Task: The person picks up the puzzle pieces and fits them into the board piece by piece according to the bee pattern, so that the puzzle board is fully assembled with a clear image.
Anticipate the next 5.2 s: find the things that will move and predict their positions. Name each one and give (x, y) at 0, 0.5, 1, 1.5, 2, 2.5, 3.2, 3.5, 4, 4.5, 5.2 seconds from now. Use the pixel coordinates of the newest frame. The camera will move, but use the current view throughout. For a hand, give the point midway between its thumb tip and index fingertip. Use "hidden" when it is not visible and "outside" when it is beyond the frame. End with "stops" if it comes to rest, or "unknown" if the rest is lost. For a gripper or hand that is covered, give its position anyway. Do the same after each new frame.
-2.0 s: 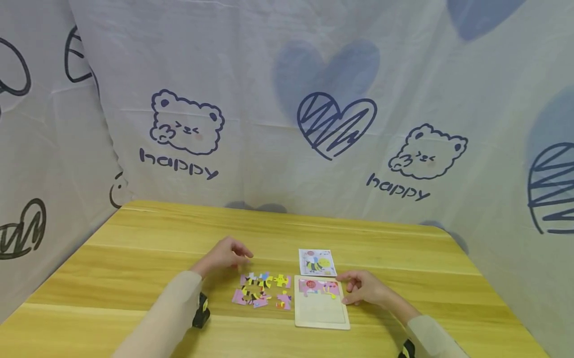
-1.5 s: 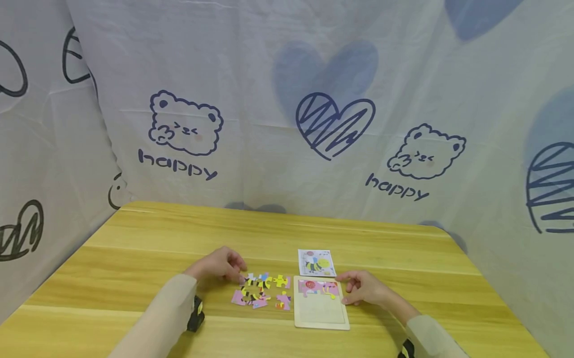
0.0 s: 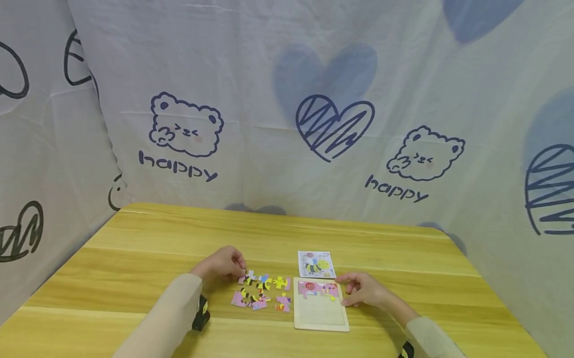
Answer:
pink puzzle piece with white wing and bee stripes: (248, 278) (257, 273) (278, 276) (296, 284) (306, 292) (307, 299) stops
left hand: (244, 267) (253, 261) (273, 264) (289, 270) (299, 279) (299, 286) (296, 291) (299, 295) (299, 295) (301, 295) (305, 297)

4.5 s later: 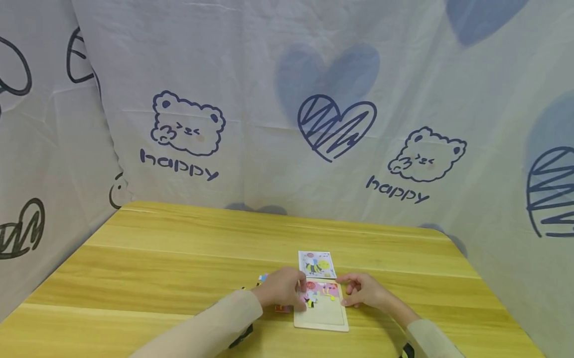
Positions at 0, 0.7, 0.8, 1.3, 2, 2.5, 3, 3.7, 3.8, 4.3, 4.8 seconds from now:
left hand: (302, 295) (306, 297) (305, 297) (304, 298) (300, 297) (300, 295) (304, 296) (304, 296) (304, 294) (294, 276) (276, 261)

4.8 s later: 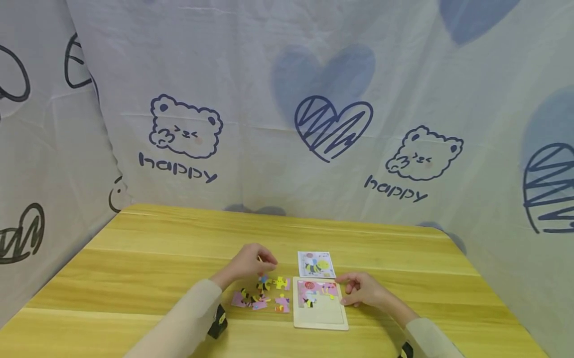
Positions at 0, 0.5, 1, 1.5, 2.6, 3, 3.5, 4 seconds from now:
puzzle piece with blue wing and bee stripes: (264, 283) (264, 283) (265, 283) (264, 283) (274, 277) (289, 275) (308, 282) (317, 294)
left hand: (275, 262) (264, 270) (265, 276) (264, 278) (272, 264) (287, 262) (303, 268) (311, 279)

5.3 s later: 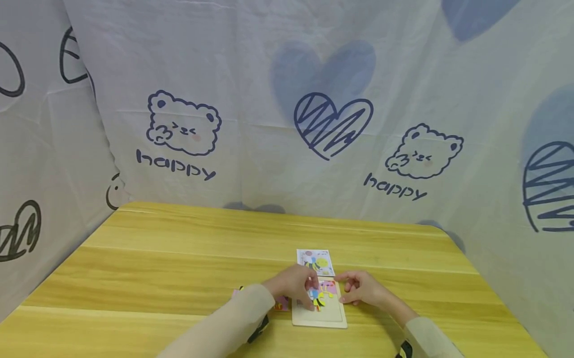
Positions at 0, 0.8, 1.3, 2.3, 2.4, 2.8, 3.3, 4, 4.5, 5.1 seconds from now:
yellow and pink bee face puzzle piece: (281, 282) (281, 282) (281, 282) (281, 282) (281, 282) (281, 282) (281, 282) (282, 279) (283, 279) (290, 269)
left hand: (311, 293) (313, 292) (312, 293) (300, 276) (297, 274) (284, 269) (278, 271) (277, 275) (279, 272) (286, 259)

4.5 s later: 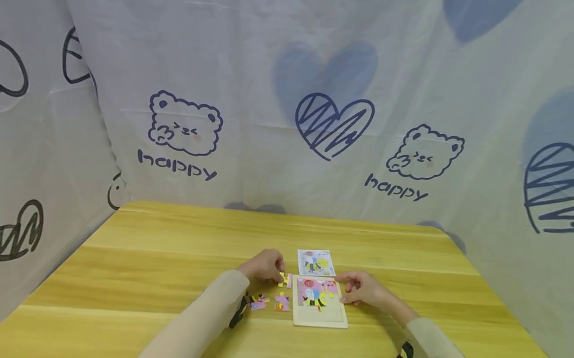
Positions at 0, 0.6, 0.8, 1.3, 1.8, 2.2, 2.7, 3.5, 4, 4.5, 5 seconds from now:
yellow and pink bee face puzzle piece: (284, 279) (291, 270) (298, 267) (314, 272) (330, 289) (330, 297) stops
left hand: (280, 272) (287, 259) (292, 256) (307, 263) (323, 278) (323, 285) (324, 289) (325, 295) stops

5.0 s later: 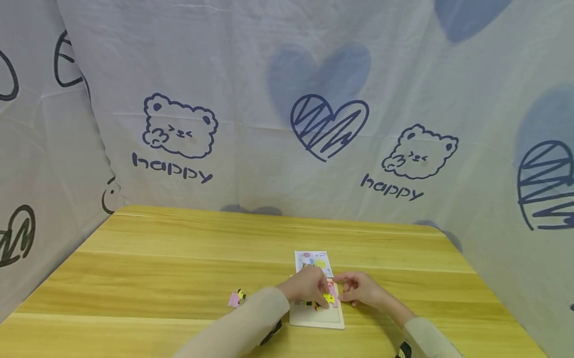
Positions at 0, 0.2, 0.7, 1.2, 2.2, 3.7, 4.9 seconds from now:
left hand: (325, 296) (323, 296) (321, 297) (319, 298) (300, 270) (239, 285) (237, 292)

